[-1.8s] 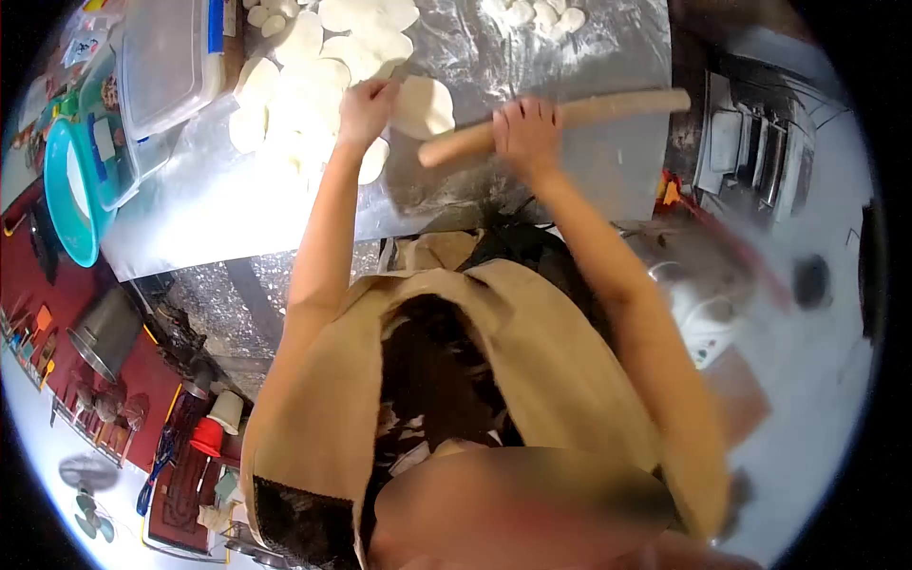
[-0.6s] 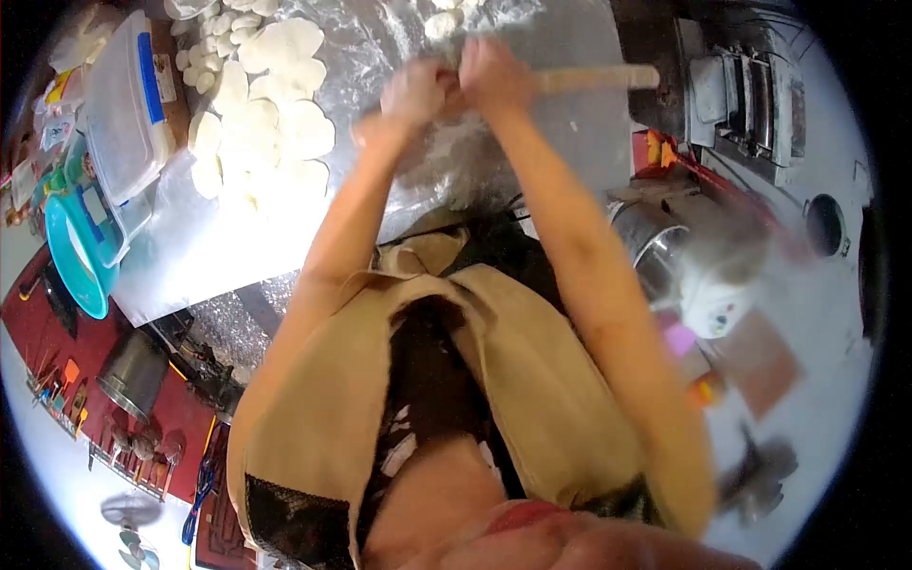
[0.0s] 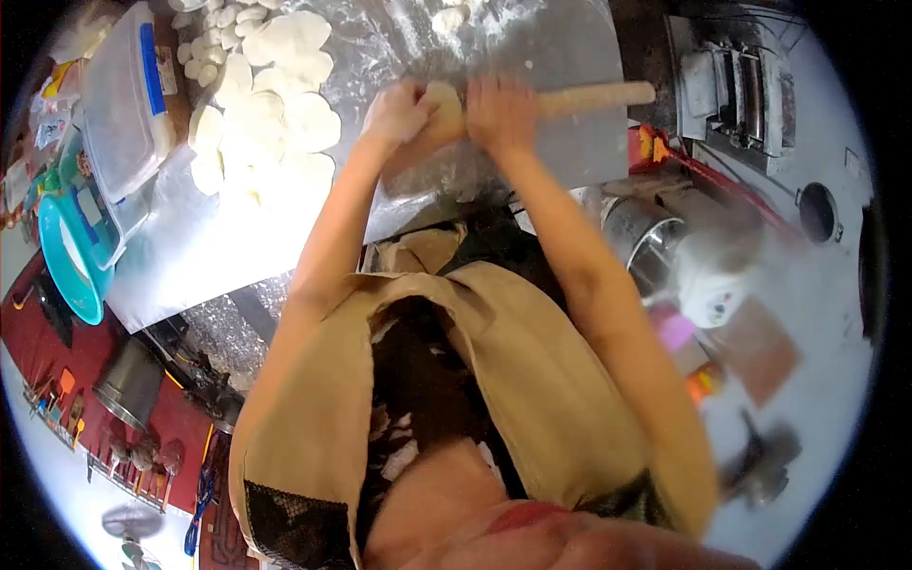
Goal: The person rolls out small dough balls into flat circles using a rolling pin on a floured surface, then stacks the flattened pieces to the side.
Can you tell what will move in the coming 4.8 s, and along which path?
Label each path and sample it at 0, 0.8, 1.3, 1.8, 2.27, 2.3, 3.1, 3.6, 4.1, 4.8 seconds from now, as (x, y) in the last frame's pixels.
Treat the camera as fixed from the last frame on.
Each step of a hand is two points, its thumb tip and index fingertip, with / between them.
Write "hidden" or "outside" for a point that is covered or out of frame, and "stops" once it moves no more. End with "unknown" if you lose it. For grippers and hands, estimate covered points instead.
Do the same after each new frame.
wooden rolling pin: (519, 108) (504, 78) (497, 114) (495, 79) (484, 70) (483, 78) (536, 102) (532, 96) (521, 68) (503, 88)
white dough piece: (440, 108) (419, 114) (393, 112) (393, 109) (372, 125) (369, 125) (310, 136) stops
white dough piece: hidden hidden hidden hidden hidden hidden (443, 15) (447, 87) (437, 85) (408, 88)
left hand: (430, 98)/(422, 93) (409, 84)/(402, 85) (385, 97)/(381, 88) (393, 89)/(390, 80) (361, 96)/(356, 93) (354, 95)/(349, 93) (462, 37)/(479, 17) (443, 74)/(432, 70) (431, 74)/(418, 68) (392, 86)/(388, 78)
right hand: (473, 81)/(486, 77) (438, 55)/(453, 54) (442, 111)/(459, 107) (419, 65)/(434, 63) (397, 59)/(417, 64) (399, 65)/(418, 72) (509, 91)/(518, 85) (486, 68)/(494, 71) (461, 48)/(463, 50) (444, 75)/(453, 68)

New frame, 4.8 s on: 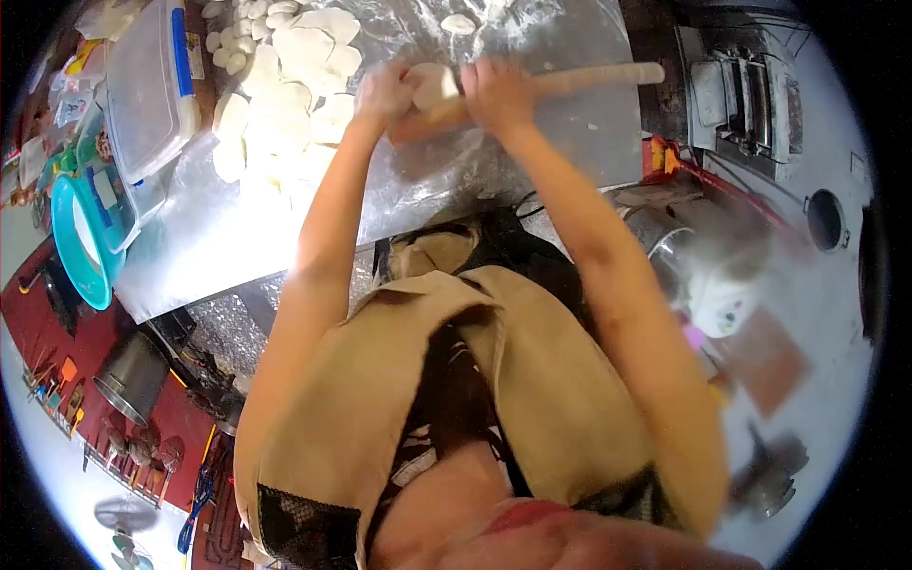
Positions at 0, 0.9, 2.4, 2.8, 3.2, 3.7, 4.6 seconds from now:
wooden rolling pin: (524, 88) (520, 66) (555, 102) (565, 87) (561, 114) (558, 100) (536, 135)
white dough piece: (432, 87) (427, 83) (333, 38) stops
white dough piece: (457, 24) hidden (456, 8) (494, 83) (482, 113) (480, 115) (449, 133)
left hand: (418, 83)/(413, 76) (416, 76)/(406, 70) (455, 19)/(439, 1) (494, 82)/(492, 75) (478, 100)/(466, 98) (470, 94)/(460, 90) (441, 110)/(435, 104)
right hand: (468, 74)/(476, 68) (443, 31)/(458, 29) (535, 95)/(544, 91) (508, 56)/(518, 64) (510, 92)/(526, 90) (498, 66)/(511, 61) (491, 119)/(500, 115)

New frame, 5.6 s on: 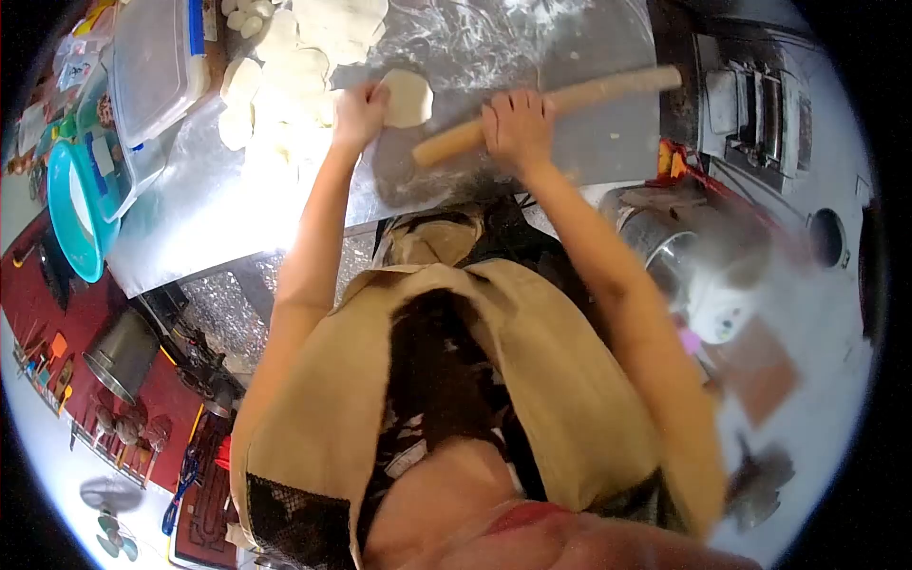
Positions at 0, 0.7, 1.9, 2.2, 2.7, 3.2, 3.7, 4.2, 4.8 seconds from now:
wooden rolling pin: (546, 107) (601, 89) (588, 62) (585, 57) (586, 79) (610, 76) (599, 64) (595, 78) (583, 57)
white dough piece: (405, 98) (393, 69) stops
white dough piece: hidden (460, 7) (503, 53) (493, 60) (483, 70) (530, 59) (505, 57) (496, 74) (480, 67)
left hand: (398, 91)/(395, 88) (478, 3)/outside (508, 47)/(496, 47) (494, 43)/(477, 40) (480, 56)/(469, 50) (535, 46)/(522, 31) (501, 49)/(496, 43) (489, 66)/(481, 58) (483, 44)/(471, 37)
right hand: (482, 99)/(495, 96) (570, 76)/(577, 76) (542, 19)/(551, 22) (531, 9)/(538, 10) (538, 74)/(547, 67) (563, 39)/(568, 39) (550, 46)/(558, 42) (540, 56)/(550, 57) (514, 50)/(523, 40)

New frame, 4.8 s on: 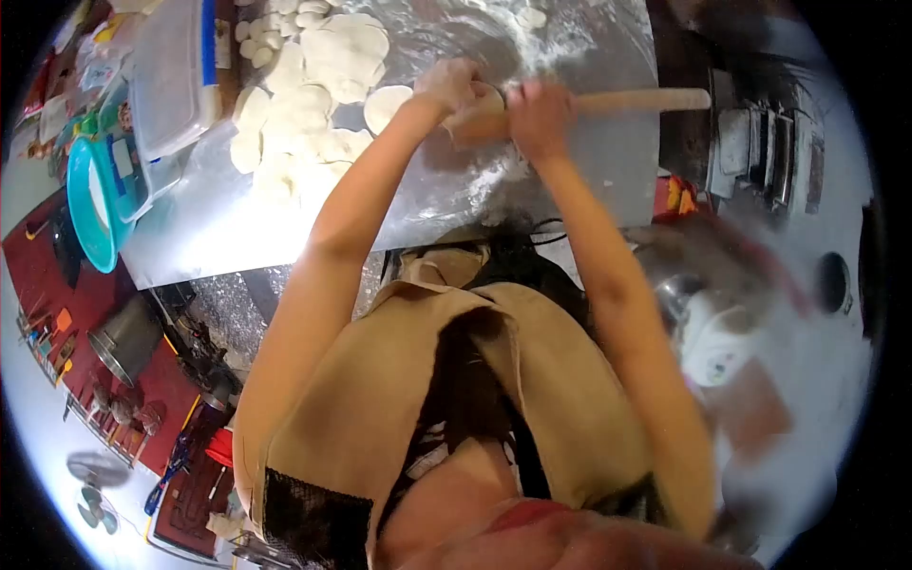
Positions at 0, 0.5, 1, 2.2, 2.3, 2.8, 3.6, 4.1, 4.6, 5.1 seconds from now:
wooden rolling pin: (579, 104) (607, 132) (618, 138) (585, 134) (577, 120) (593, 116) (591, 118) (575, 101) (558, 133) (542, 92)
white dough piece: (390, 110) (425, 119) (533, 89) (479, 128) (472, 122) (346, 100) (346, 100) (346, 100) (346, 100) hidden
white dough piece: (479, 108) (405, 10) stops
white dough piece: (532, 17) (532, 17) (532, 17) (532, 17) (532, 17) (534, 15) (506, 109) (490, 111) (452, 121) (431, 110)
left hand: (479, 88)/(470, 80) (415, 109)/(393, 98) (522, 90)/(521, 74) (476, 112)/(468, 105) (462, 106)/(456, 100) (541, 21)/(534, 8) (498, 97)/(486, 95) (482, 89)/(476, 81) (437, 108)/(431, 104) (428, 89)/(420, 83)
right hand: (509, 96)/(520, 85) (560, 128)/(570, 114) (566, 126)/(573, 122) (512, 134)/(523, 125) (505, 106)/(515, 101) (557, 109)/(564, 105) (534, 95)/(547, 99) (509, 59)/(519, 67) (494, 101)/(508, 97) (467, 49)/(485, 48)

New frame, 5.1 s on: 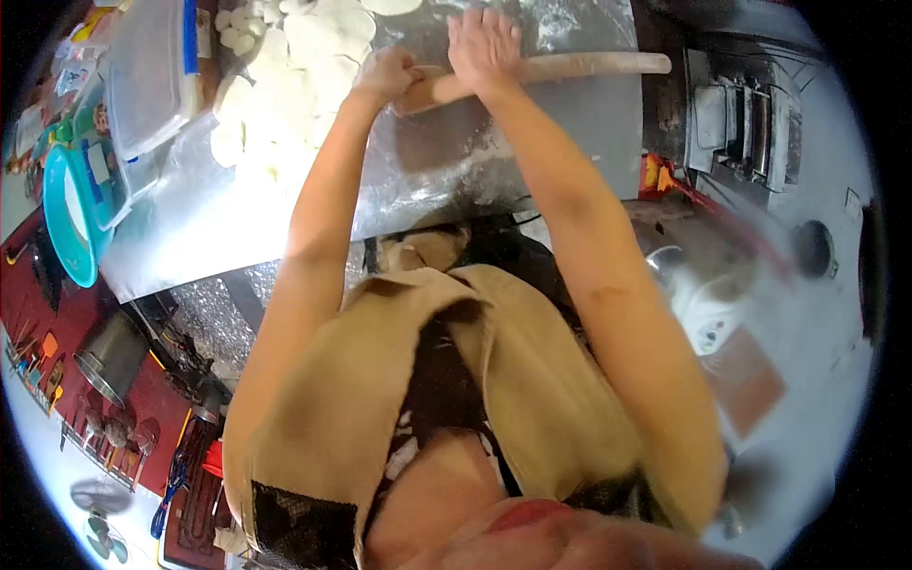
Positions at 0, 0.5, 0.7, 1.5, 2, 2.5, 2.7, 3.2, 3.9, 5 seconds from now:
wooden rolling pin: (530, 70) (528, 97) (512, 63) (556, 110) (560, 116) (571, 83) (558, 89) (559, 103) (553, 113) (569, 110)
white dough piece: (420, 90) (394, 107) (395, 99) (384, 98) stops
white dough piece: hidden hidden hidden hidden outside (513, 73) (504, 80) (482, 96) (468, 103) (490, 91)
left hand: (415, 70)/(406, 65) (376, 94)/(371, 95) (393, 80)/(384, 80) outside (473, 6)/outside (509, 68)/(509, 63) (505, 78)/(501, 71) (474, 83)/(464, 80) (462, 91)/(459, 84) (476, 72)/(469, 67)
right hand: (455, 30)/(472, 29) (459, 96)/(469, 97) (427, 34)/(444, 33) (545, 99)/(555, 96) (551, 97)/(558, 98) (531, 43)/(539, 52) (523, 60)/(534, 59) (518, 88)/(533, 83) (516, 95)/(527, 88) (531, 78)/(538, 74)

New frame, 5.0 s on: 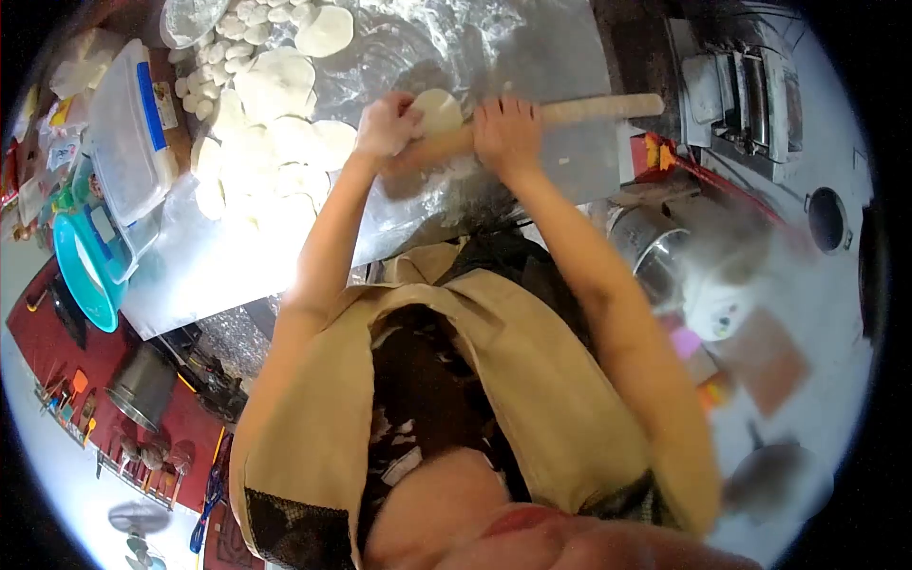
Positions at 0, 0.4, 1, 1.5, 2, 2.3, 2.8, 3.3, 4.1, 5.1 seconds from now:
wooden rolling pin: (522, 118) (520, 98) (517, 105) (530, 92) (531, 84) (525, 81) (520, 117) (498, 88) (530, 101) (539, 105)
white dough piece: (435, 114) (428, 107) (360, 92) (324, 79) stops
white dough piece: hidden hidden hidden hidden (453, 100) (444, 98) (423, 123) (416, 115) (440, 96) (446, 15)
left hand: (419, 96)/(414, 90) (422, 95)/(416, 91) (364, 80)/(353, 79) (468, 83)/(468, 72) (441, 87)/(433, 78) (430, 83)/(429, 73) (412, 117)/(404, 108) (405, 97)/(405, 90) (429, 82)/(423, 79) (445, 29)/(447, 21)
right hand: (474, 92)/(484, 85) (460, 64)/(470, 65) (486, 101)/(495, 94) (496, 47)/(509, 56) (474, 73)/(485, 74) (469, 61)/(480, 68) (468, 104)/(480, 102) (431, 58)/(447, 56) (482, 83)/(497, 76) (484, 111)/(490, 103)

